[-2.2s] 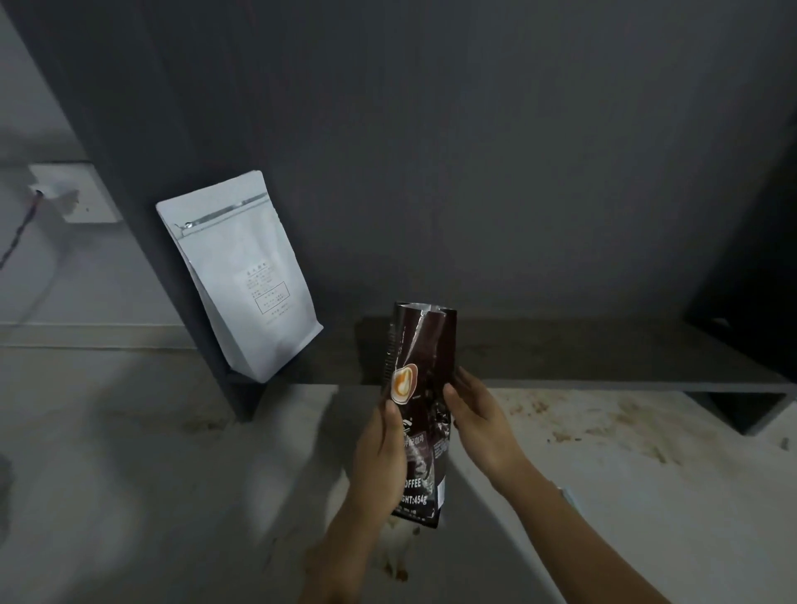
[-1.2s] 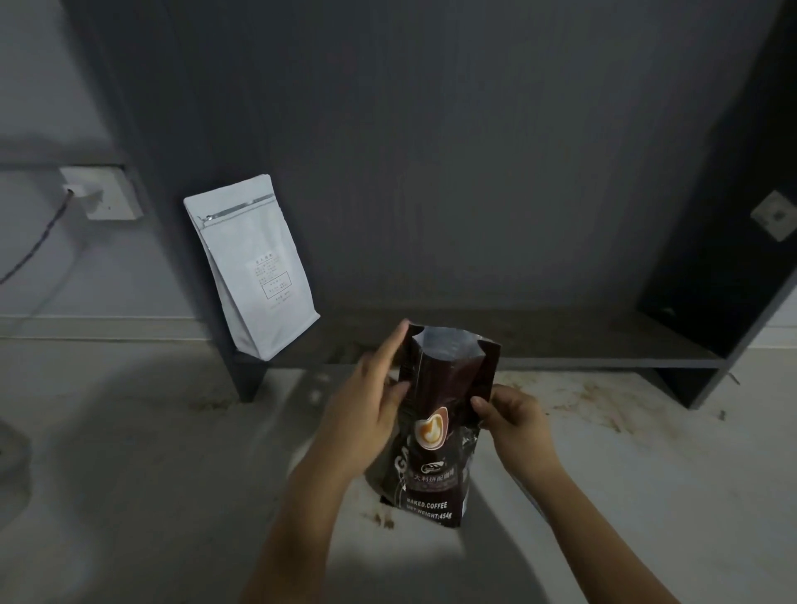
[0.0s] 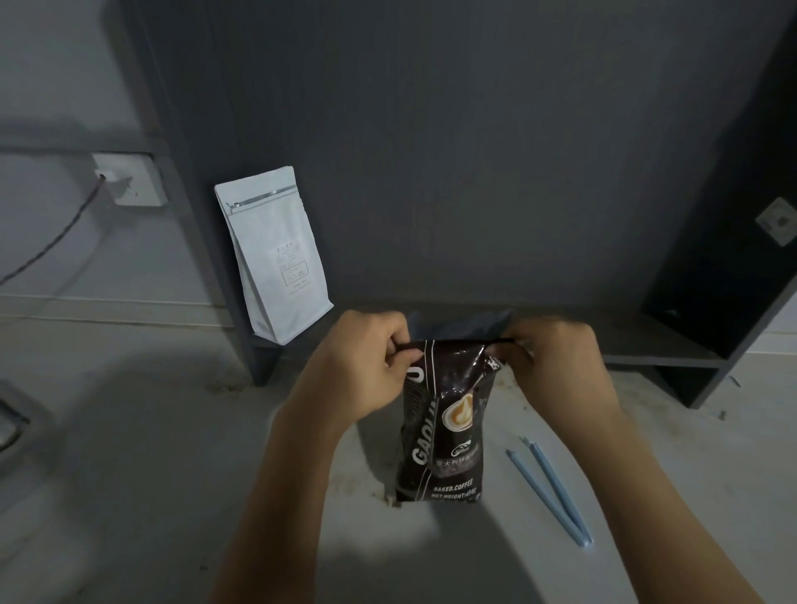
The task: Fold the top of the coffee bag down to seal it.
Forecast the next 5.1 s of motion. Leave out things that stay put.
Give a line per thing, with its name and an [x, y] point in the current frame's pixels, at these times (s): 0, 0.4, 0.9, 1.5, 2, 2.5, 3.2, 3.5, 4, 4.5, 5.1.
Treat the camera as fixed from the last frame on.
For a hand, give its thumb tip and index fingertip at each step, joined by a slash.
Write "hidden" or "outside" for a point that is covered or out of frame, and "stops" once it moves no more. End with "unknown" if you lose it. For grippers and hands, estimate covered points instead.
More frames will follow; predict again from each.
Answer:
dark brown coffee bag: [446, 417] [437, 429] [441, 434] [453, 427] [464, 429] [471, 430] [453, 423] [463, 428] [461, 433] [451, 424] [455, 438]
left hand: [416, 350]/[399, 356] [426, 361]/[422, 351] [417, 373]/[391, 343] [470, 447]/[428, 394] [459, 450]/[431, 404] [438, 439]/[441, 419] [457, 445]/[431, 408] [465, 436]/[430, 404] [458, 457]/[439, 417] [444, 484]/[429, 440] [453, 411]/[447, 401]
right hand: [492, 340]/[495, 341] [457, 348]/[451, 331] [416, 358]/[428, 341] [441, 361]/[440, 371] [465, 347]/[455, 356] [479, 345]/[471, 355] [496, 349]/[489, 334] [486, 343]/[507, 362] [487, 435]/[498, 361] [462, 476]/[461, 423] [464, 418]/[467, 396]

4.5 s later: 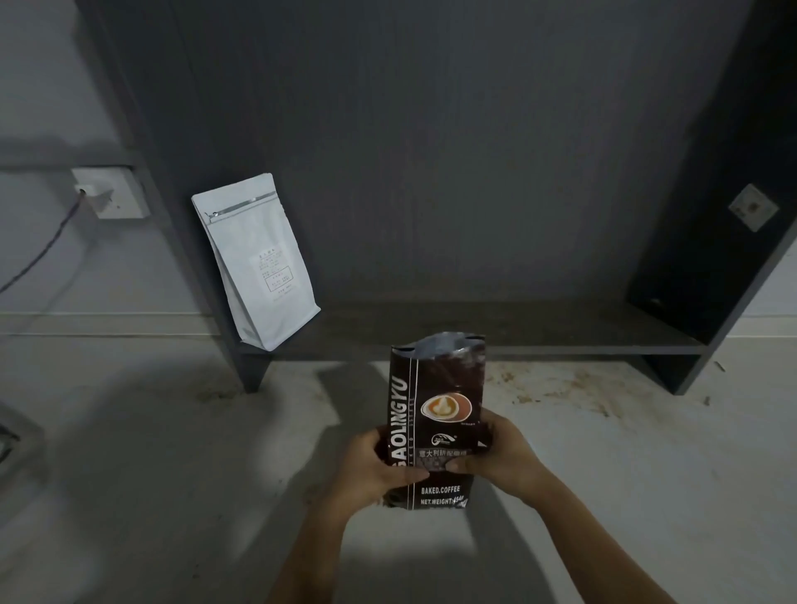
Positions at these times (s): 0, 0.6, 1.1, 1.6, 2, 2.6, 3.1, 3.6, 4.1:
dark brown coffee bag: [436, 422] [436, 437] [438, 434] [442, 435] [437, 442] [438, 456] [438, 459] stops
left hand: [430, 482]/[415, 439] [434, 410]/[427, 400] [408, 376]/[423, 382] [405, 367]/[418, 352] [408, 393]/[416, 377] [428, 419]/[422, 389] [416, 428]/[421, 408] [427, 407]/[427, 408] [412, 408]/[429, 406]
right hand: [447, 473]/[445, 421] [445, 416]/[447, 394] [473, 377]/[463, 386] [495, 356]/[479, 365] [474, 391]/[473, 378] [467, 419]/[460, 392] [459, 433]/[464, 404] [452, 426]/[447, 411] [439, 414]/[442, 416]

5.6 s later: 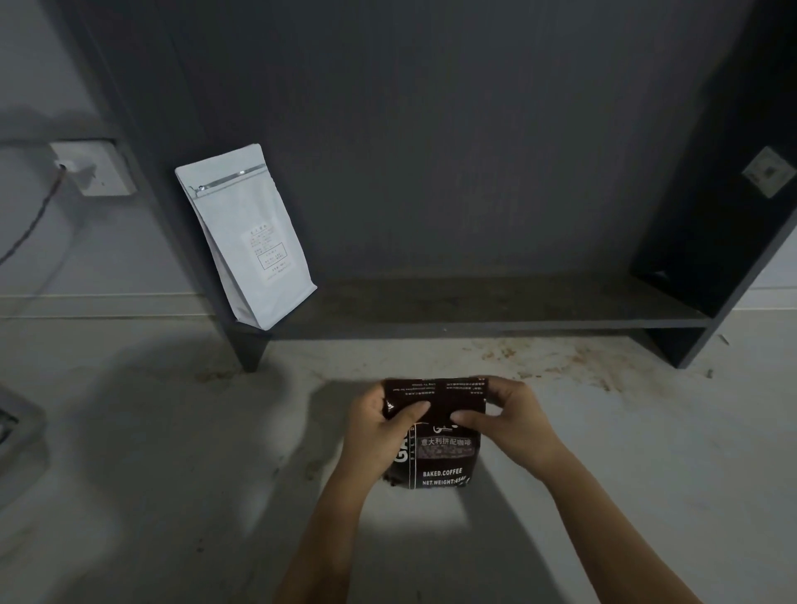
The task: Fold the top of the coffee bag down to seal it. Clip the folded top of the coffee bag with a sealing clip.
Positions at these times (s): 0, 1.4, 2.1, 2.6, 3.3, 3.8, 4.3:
light blue sealing clip: hidden [522, 431] [463, 380] [435, 409] [419, 403] [409, 406] [397, 402]
left hand: [426, 404]/[420, 392] [435, 406]/[429, 399] [433, 416]/[427, 408] [436, 414]/[430, 406] [437, 414]/[431, 400] [411, 405]/[415, 393] [407, 397]/[413, 383]
right hand: [453, 412]/[451, 390] [544, 458]/[553, 457] [505, 390]/[502, 386] [473, 405]/[483, 385] [443, 405]/[464, 395] [442, 399]/[452, 389] [411, 398]/[427, 396]

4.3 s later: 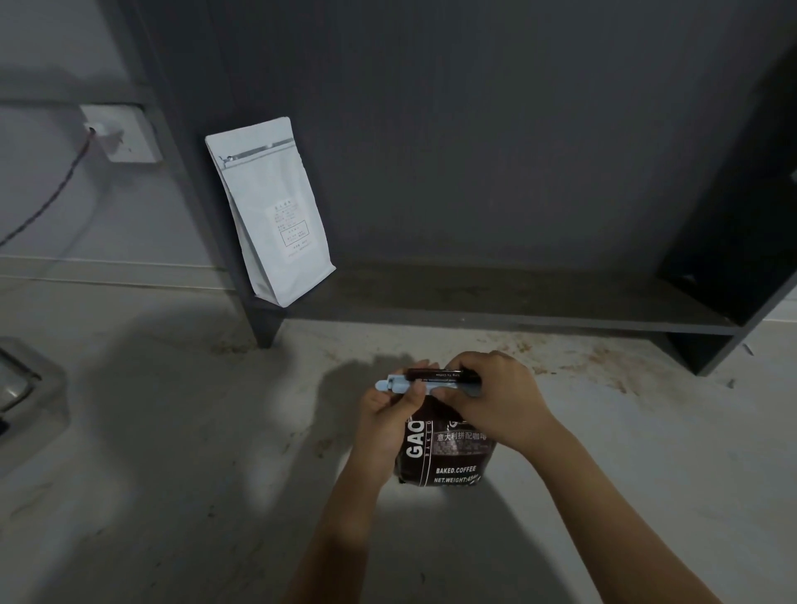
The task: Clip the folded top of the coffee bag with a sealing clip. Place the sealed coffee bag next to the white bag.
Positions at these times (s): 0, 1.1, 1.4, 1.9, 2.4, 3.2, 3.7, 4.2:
dark brown coffee bag: [445, 433] [446, 434] [448, 434] [447, 432] [448, 433] [450, 423] [423, 311] [365, 242]
light blue sealing clip: [430, 385] [430, 387] [432, 387] [431, 386] [435, 386] [446, 381] [417, 275] [352, 210]
left hand: [426, 383]/[431, 370] [426, 383]/[437, 377] [431, 380]/[437, 378] [426, 379]/[435, 382] [404, 376]/[419, 376] [430, 482]/[419, 411] [404, 360]/[389, 306] [374, 282]/[346, 259]
right hand: [429, 384]/[446, 384] [434, 384]/[444, 379] [435, 383]/[446, 378] [437, 381]/[447, 379] [432, 387]/[446, 372] [466, 467]/[465, 401] [444, 345]/[439, 290] [386, 259]/[393, 213]

